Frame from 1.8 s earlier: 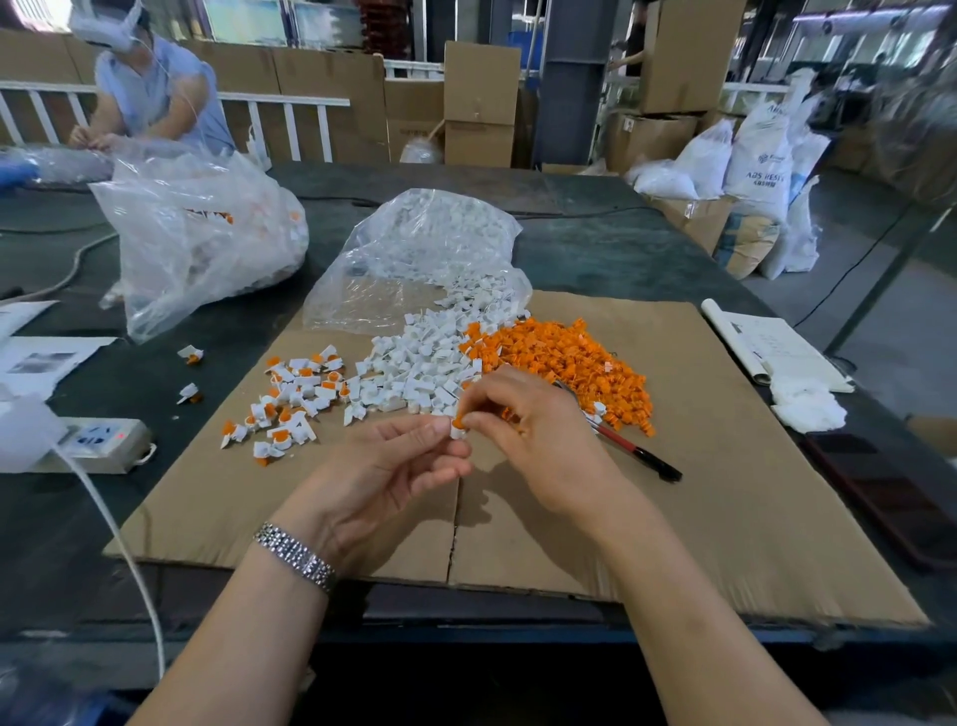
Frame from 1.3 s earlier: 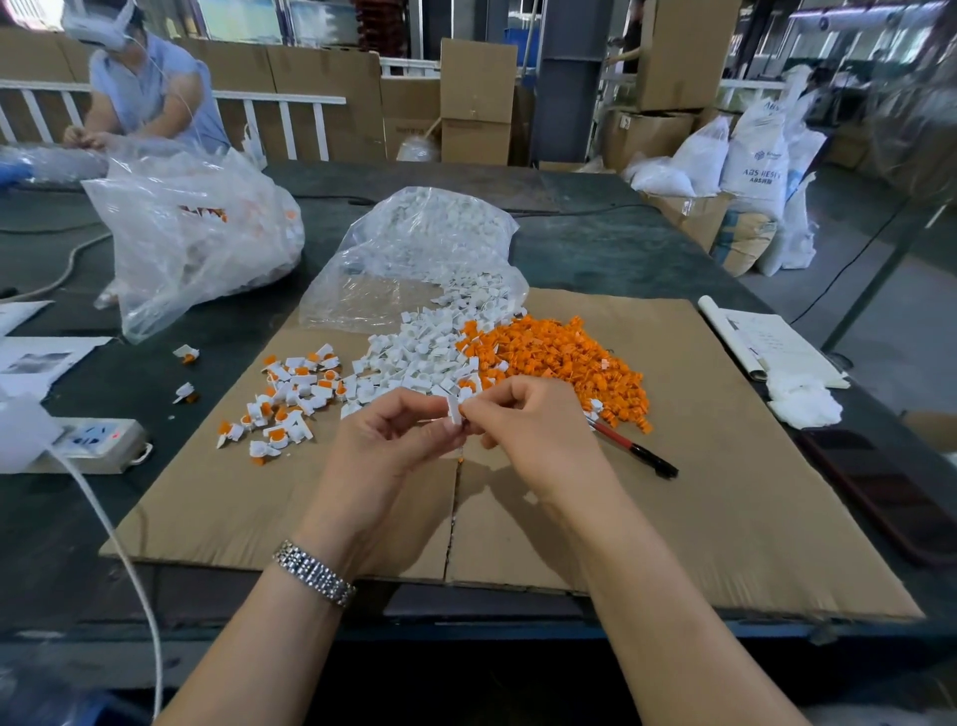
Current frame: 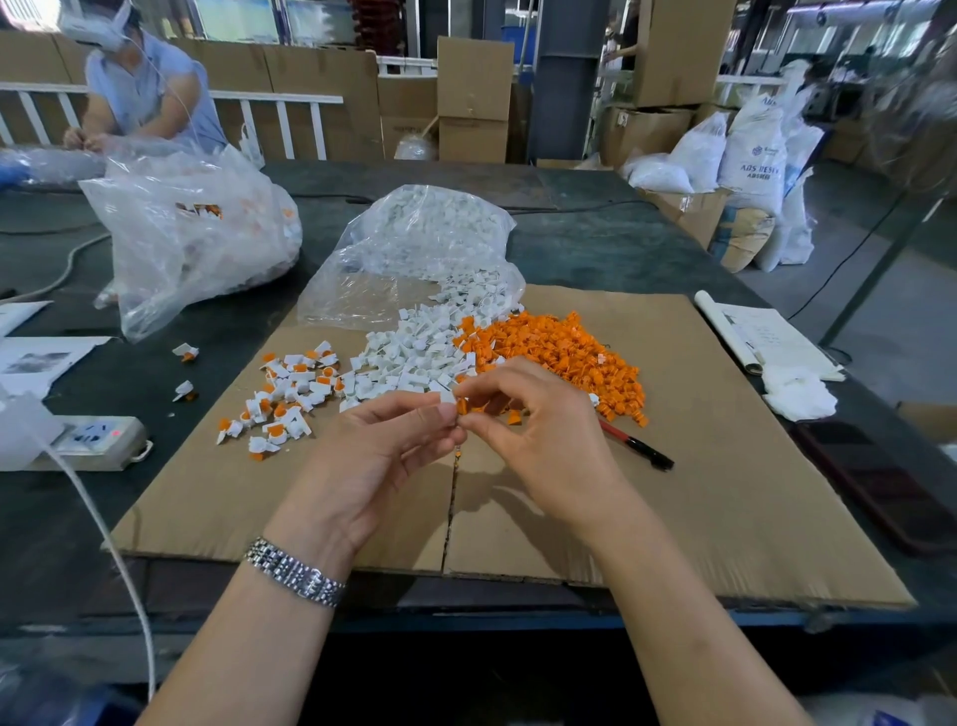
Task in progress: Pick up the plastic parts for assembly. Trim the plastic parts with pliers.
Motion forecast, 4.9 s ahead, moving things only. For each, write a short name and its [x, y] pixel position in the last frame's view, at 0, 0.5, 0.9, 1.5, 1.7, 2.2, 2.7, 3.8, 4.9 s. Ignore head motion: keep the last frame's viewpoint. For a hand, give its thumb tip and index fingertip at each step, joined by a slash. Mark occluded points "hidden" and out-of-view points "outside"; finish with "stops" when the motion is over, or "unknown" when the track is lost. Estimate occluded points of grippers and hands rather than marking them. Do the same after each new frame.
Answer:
pliers with red and black handles: [613, 433] [613, 433] [567, 422] [479, 426] [467, 428] [453, 431] [462, 437] [603, 432] [603, 432]
small white plastic clip: [447, 400] [443, 398] [441, 394] [423, 368] [413, 364] [414, 374] [420, 389] [262, 476] [262, 476]
small orange plastic insert: [461, 406] [455, 406] [452, 400] [431, 363] [422, 364] [423, 374] [429, 382] [265, 463] [265, 463]
left hand: [453, 416]/[455, 408] [455, 413]/[448, 407] [450, 408]/[445, 402] [428, 368]/[419, 362] [420, 370]/[414, 367] [421, 380]/[415, 378] [417, 386]/[417, 386] [449, 418]/[442, 416] [448, 406]/[443, 393]
right hand: [462, 417]/[457, 393] [468, 417]/[467, 383] [552, 440]/[593, 421] [467, 429]/[459, 445] [449, 425]/[446, 451] [424, 425]/[435, 462] [434, 422]/[437, 474] [522, 414]/[509, 413] [453, 380]/[462, 394]

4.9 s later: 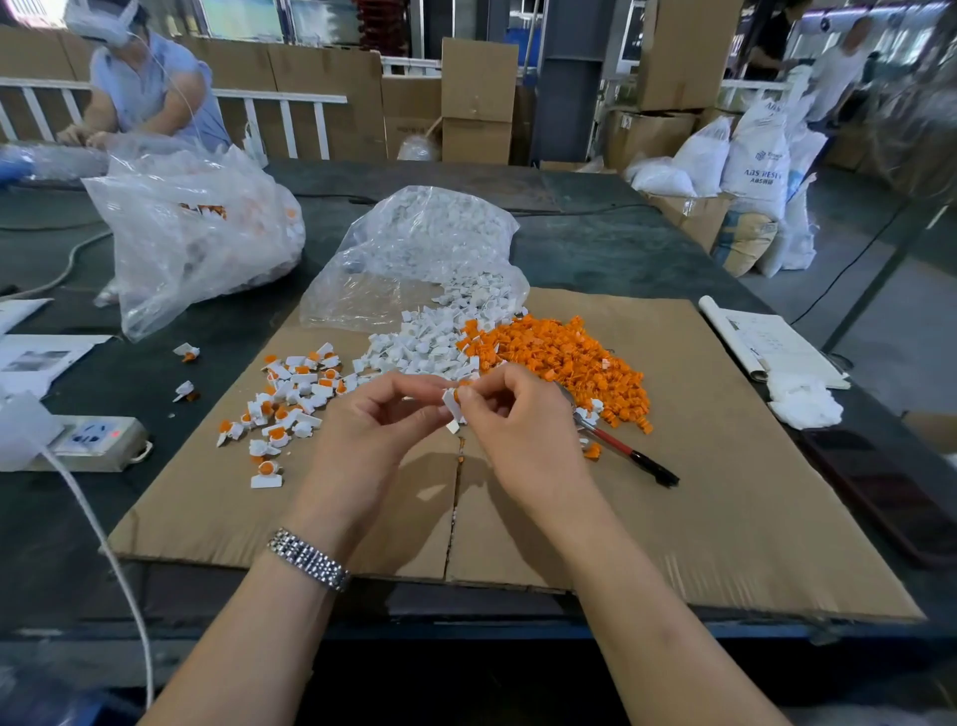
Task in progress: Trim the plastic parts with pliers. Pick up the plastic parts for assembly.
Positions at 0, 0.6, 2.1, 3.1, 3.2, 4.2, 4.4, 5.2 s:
pliers with red and black handles: [601, 436] [601, 436] [572, 432] [463, 438] [460, 438] [518, 421] [550, 429] [596, 435]
small white plastic clip: [452, 403] [443, 400] [439, 399] [415, 383] [414, 382] [356, 414] hidden hidden
small orange plastic insert: [461, 389] [458, 398] [448, 400] [424, 380] [423, 380] [367, 406] hidden hidden
left hand: [452, 410]/[447, 397] [440, 414]/[453, 384] [445, 406]/[440, 402] [422, 382]/[417, 385] [420, 384]/[415, 385] [353, 401]/[352, 404] [270, 392]/[259, 375] [402, 405]/[396, 393]
right hand: [458, 384]/[466, 399] [469, 406]/[458, 379] [561, 446]/[598, 429] [449, 436]/[455, 467] [447, 441]/[455, 474] [496, 427]/[525, 440] [544, 439]/[582, 417] [482, 413]/[492, 400]

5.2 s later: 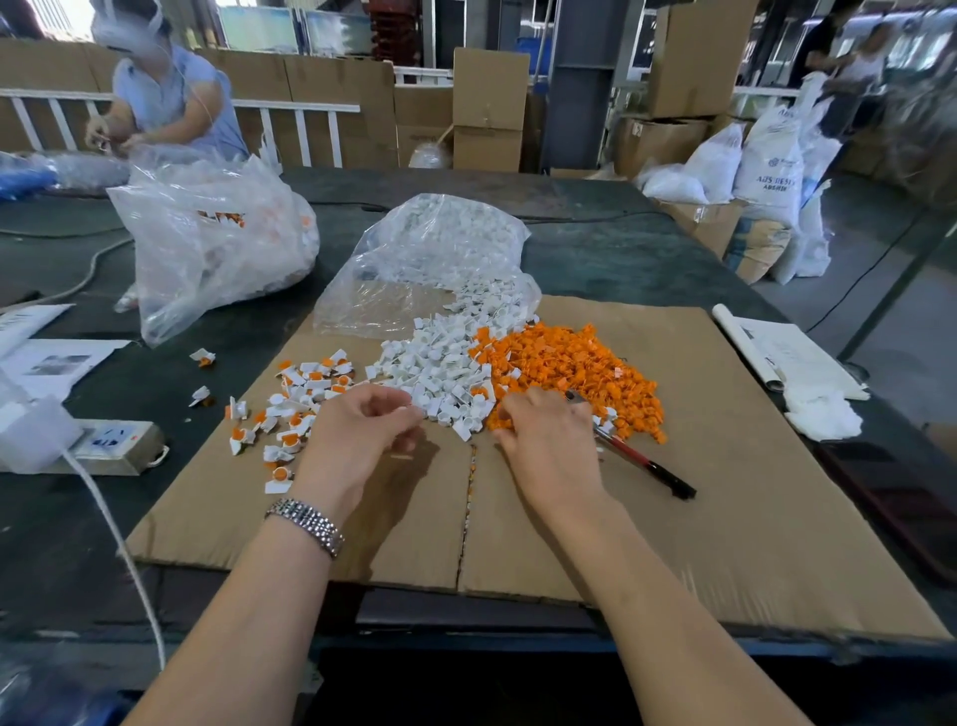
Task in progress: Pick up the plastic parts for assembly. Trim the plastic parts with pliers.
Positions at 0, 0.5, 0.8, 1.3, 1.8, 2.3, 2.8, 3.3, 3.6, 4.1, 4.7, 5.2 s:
pliers with red and black handles: [613, 443] [613, 443] [613, 443] [613, 443] [613, 443] [613, 443] [613, 443] [613, 443] [580, 430] [577, 415] [479, 455] [472, 459]
small white plastic clip: hidden [451, 434] [447, 425] [450, 422] [457, 425] [451, 416] [453, 412] [457, 422] [450, 419] [441, 401] [434, 397] [433, 409]
small orange plastic insert: hidden hidden [497, 395] [462, 408] [465, 415] [466, 414] [466, 419] [470, 428] [460, 419] [451, 398] [442, 393] [443, 409]
left hand: [415, 413]/[409, 401] [447, 442]/[453, 423] [443, 433]/[458, 416] [451, 435]/[459, 412] [448, 433]/[462, 411] [450, 431]/[470, 404] [458, 427]/[453, 426] [469, 441]/[460, 438] [460, 422]/[454, 422] [450, 402]/[443, 403] [436, 397]/[431, 401] [439, 417]/[436, 422]
right hand: [494, 422]/[505, 409] [509, 410]/[511, 403] [498, 407]/[494, 385] [475, 397]/[468, 390] [468, 411]/[467, 417] [469, 425]/[464, 397] [469, 432]/[467, 407] [472, 443]/[470, 420] [541, 439]/[591, 402] [563, 426]/[569, 442] [466, 447]/[471, 468] [448, 455]/[467, 485]

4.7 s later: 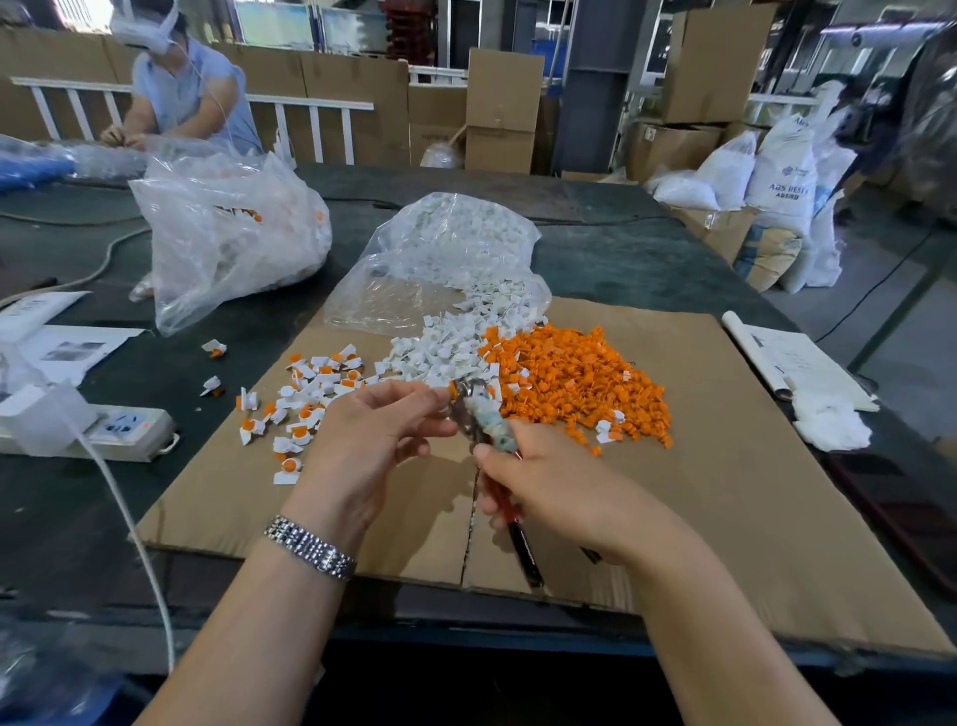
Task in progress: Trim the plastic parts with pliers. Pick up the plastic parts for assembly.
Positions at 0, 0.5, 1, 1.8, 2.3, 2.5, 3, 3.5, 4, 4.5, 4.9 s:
pliers with red and black handles: [501, 449] [492, 452] [600, 442] [604, 431] [653, 458] stops
small white plastic clip: hidden hidden hidden hidden hidden [452, 420] [465, 427] [476, 414] [472, 417] [484, 414] [472, 413]
left hand: [446, 394]/[442, 397] [449, 414]/[445, 419] [332, 385]/[336, 385] [424, 418]/[437, 400] [439, 425]/[445, 409] [449, 423]/[452, 413] [463, 439]/[476, 416] [472, 422]/[494, 414] [467, 424]/[488, 407] [478, 414]/[492, 399] [473, 410]/[487, 396]
right hand: [475, 445]/[480, 466] [457, 452]/[475, 482] [580, 451]/[626, 427] [568, 443]/[616, 416] [562, 426]/[569, 425] [528, 422]/[536, 420] [500, 406]/[491, 401] [491, 406]/[484, 403] [488, 436]/[482, 402] [495, 409]/[488, 402] [475, 415]/[485, 404]

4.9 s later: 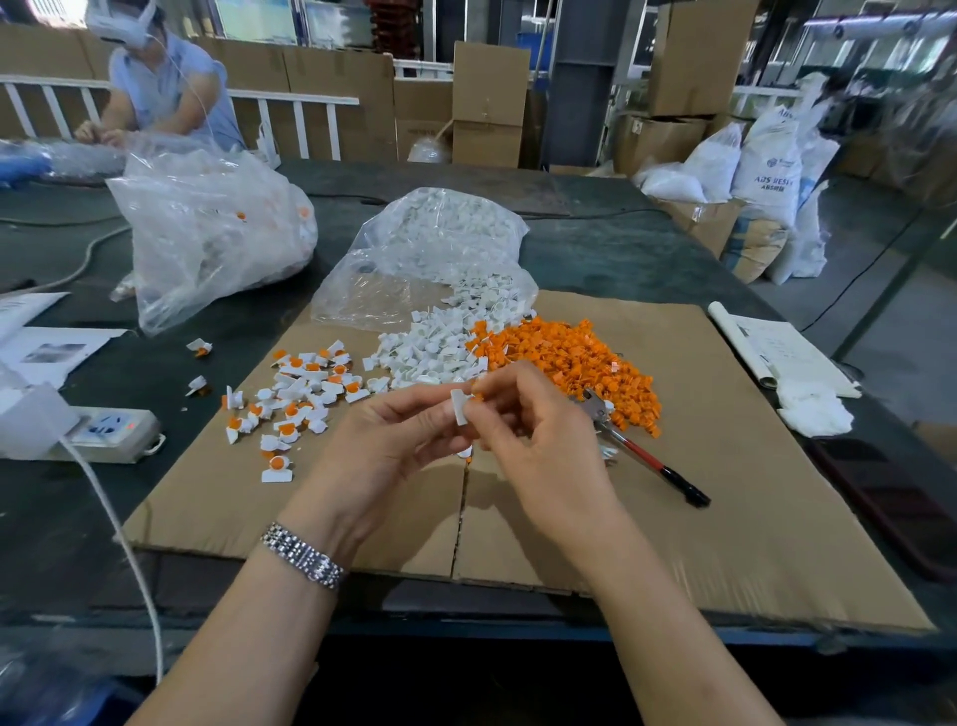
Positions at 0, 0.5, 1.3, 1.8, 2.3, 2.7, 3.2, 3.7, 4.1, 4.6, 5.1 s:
pliers with red and black handles: [625, 445] [625, 445] [625, 445] [603, 426] [492, 439] [486, 446] [497, 442] [590, 424] [639, 447] stops
small white plastic clip: [459, 406] [458, 408] [453, 404] [440, 398] [433, 384] [432, 392] [419, 389] hidden hidden hidden hidden
small orange plastic insert: [473, 398] [473, 408] [464, 408] [449, 396] [443, 382] [441, 389] [428, 385] hidden hidden hidden hidden
small white plastic clip: hidden hidden hidden hidden hidden hidden hidden hidden hidden [428, 413] [459, 432]
left hand: [459, 403]/[474, 389] [456, 413]/[477, 399] [460, 415]/[453, 410] [447, 402]/[442, 400] [442, 381]/[437, 385] [437, 394]/[432, 397] [420, 389]/[418, 392] [406, 405]/[402, 388] [407, 401]/[406, 401] [432, 426]/[435, 405] [460, 445]/[459, 403]
right hand: [462, 408]/[471, 397] [473, 423]/[468, 394] [486, 414]/[493, 382] [595, 441]/[627, 439] [474, 437]/[478, 471] [461, 440]/[475, 469] [458, 432]/[479, 473] [569, 434]/[620, 421] [557, 422]/[586, 400] [537, 411]/[527, 401] [471, 411]/[471, 408]

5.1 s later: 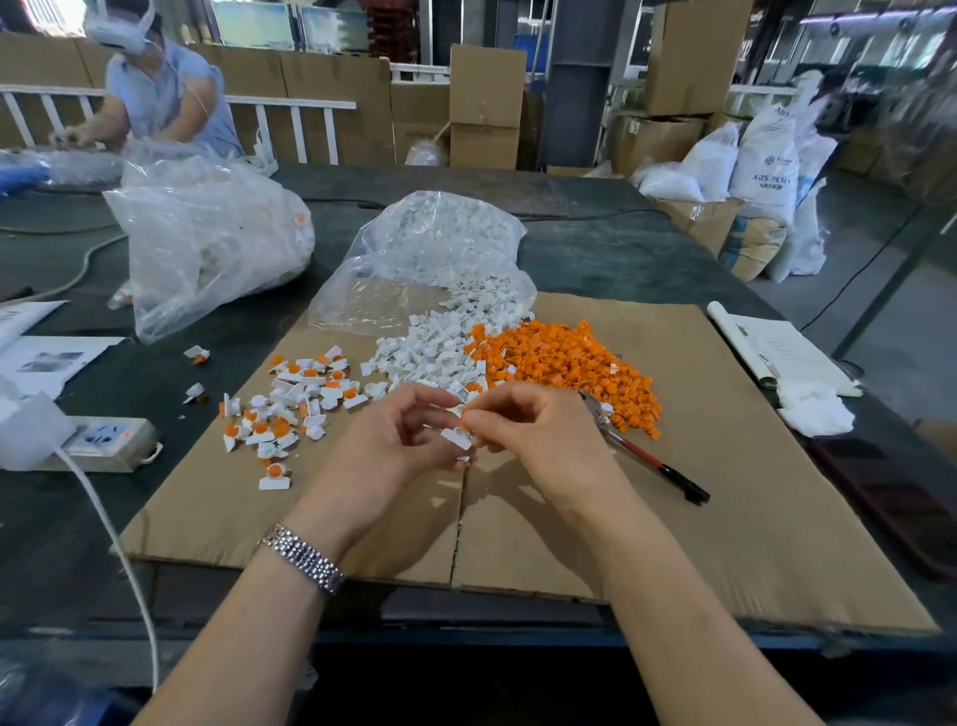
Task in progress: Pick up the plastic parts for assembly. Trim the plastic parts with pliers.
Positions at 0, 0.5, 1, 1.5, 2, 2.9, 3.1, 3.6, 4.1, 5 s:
pliers with red and black handles: [628, 448] [628, 448] [628, 448] [628, 448] [628, 448] [628, 448] [628, 448] [597, 431] [480, 444] [484, 448]
small white plastic clip: [456, 437] [455, 423] [453, 434] [457, 435] [464, 414] [456, 408] [445, 403] [437, 402] [417, 370] [426, 397]
small orange plastic insert: [462, 424] [463, 428] [464, 433] [472, 430] [477, 420] [469, 416] [459, 408] [449, 407] [427, 373] [435, 393]
left hand: [457, 450]/[455, 407] [456, 431]/[461, 397] [458, 445]/[462, 389] [470, 447]/[461, 379] [470, 432]/[471, 418] [467, 424]/[468, 414] [456, 415]/[457, 408] [447, 413]/[446, 407] [422, 372]/[427, 372] [421, 388]/[433, 392]
right hand: [468, 416]/[468, 412] [466, 412]/[472, 424] [465, 430]/[477, 439] [473, 444]/[463, 416] [478, 434]/[475, 409] [468, 429]/[468, 404] [485, 423]/[491, 388] [591, 442]/[625, 440] [465, 436]/[467, 464] [449, 432]/[460, 479]

